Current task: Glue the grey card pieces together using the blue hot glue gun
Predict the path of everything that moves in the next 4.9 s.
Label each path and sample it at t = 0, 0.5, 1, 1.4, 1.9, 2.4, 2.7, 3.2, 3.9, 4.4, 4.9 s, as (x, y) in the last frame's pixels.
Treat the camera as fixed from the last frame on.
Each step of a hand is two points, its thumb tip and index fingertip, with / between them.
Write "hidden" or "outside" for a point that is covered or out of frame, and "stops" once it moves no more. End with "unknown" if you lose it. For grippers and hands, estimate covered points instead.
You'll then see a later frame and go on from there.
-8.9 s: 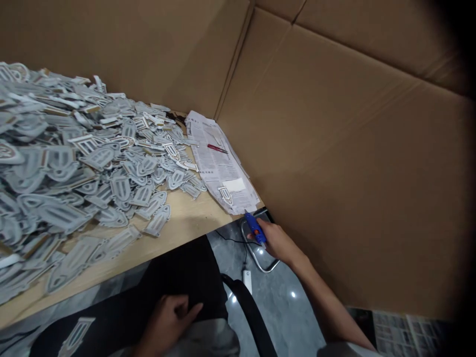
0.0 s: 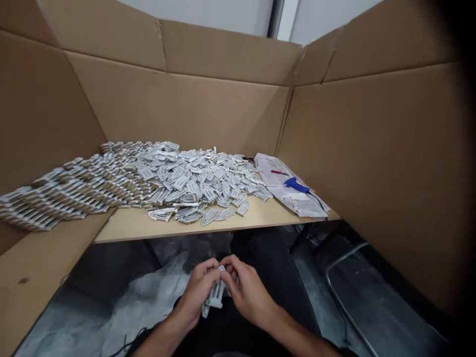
grey arched card piece: (215, 292) (215, 325) (214, 319) (219, 238) hidden hidden hidden hidden hidden hidden hidden
left hand: (223, 274)/(219, 278) (204, 268)/(212, 275) (202, 269)/(212, 260) (220, 279)/(225, 284) (231, 288)/(232, 277) (227, 281)/(229, 295) (229, 279)/(233, 288) (225, 273)/(228, 280) (228, 282)/(236, 287) (231, 290)/(232, 296) (243, 300)/(252, 295)
right hand: (222, 272)/(219, 269) (208, 316)/(205, 303) (202, 345)/(211, 309) (210, 230)/(219, 223) (219, 159)/(210, 168) (249, 242)/(226, 250) (241, 255)/(231, 259) (234, 263)/(234, 263) (231, 277)/(221, 284) (229, 287)/(229, 292) (246, 277)/(244, 287)

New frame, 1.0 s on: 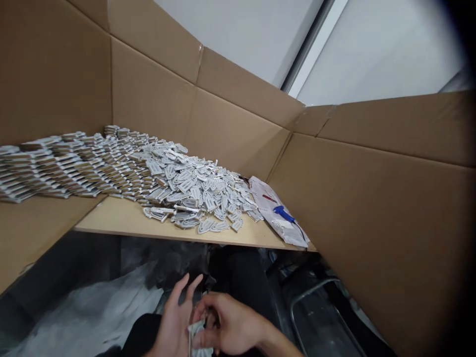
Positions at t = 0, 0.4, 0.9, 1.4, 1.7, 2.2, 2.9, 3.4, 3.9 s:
grey arched card piece: (199, 338) (223, 248) hidden hidden hidden hidden hidden hidden hidden
left hand: (194, 279)/(202, 273) (208, 294)/(209, 302) (219, 306)/(219, 295) (224, 295)/(223, 310) (223, 293)/(224, 305) (219, 287)/(218, 295) (220, 298)/(226, 304) (224, 306)/(222, 313) (231, 320)/(238, 316)
right hand: outside/(195, 327) (217, 238)/(223, 233) (242, 175)/(228, 180) (252, 257)/(227, 261) (243, 269)/(230, 272) (229, 278)/(228, 277) (224, 293)/(214, 299) (221, 303)/(221, 307) (235, 295)/(232, 306)

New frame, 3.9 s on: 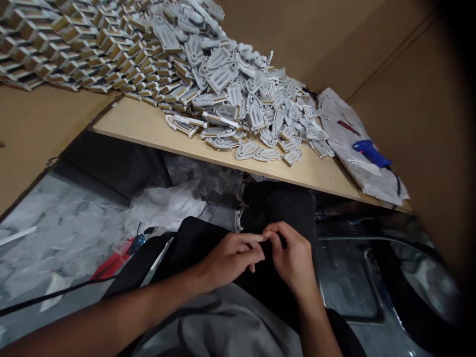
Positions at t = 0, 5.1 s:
left hand: (265, 252)/(272, 249) (248, 227)/(250, 232)
right hand: (271, 230)/(266, 239) (307, 225)/(303, 217)

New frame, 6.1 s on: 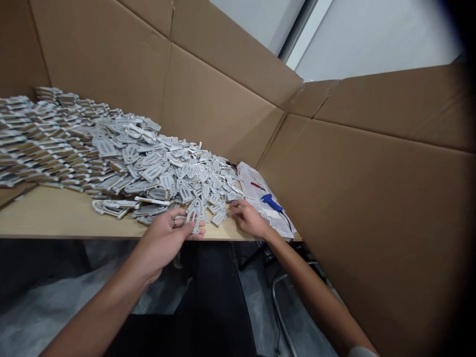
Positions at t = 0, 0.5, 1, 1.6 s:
grey arched card piece: (195, 216) (198, 219) (195, 217) (207, 221)
left hand: (206, 220)/(198, 216) (204, 224)/(197, 216) (209, 225)/(204, 211) (211, 234)/(220, 217)
right hand: (236, 216)/(226, 216) (238, 218)/(232, 219) (240, 219)/(236, 219) (215, 219)/(211, 221)

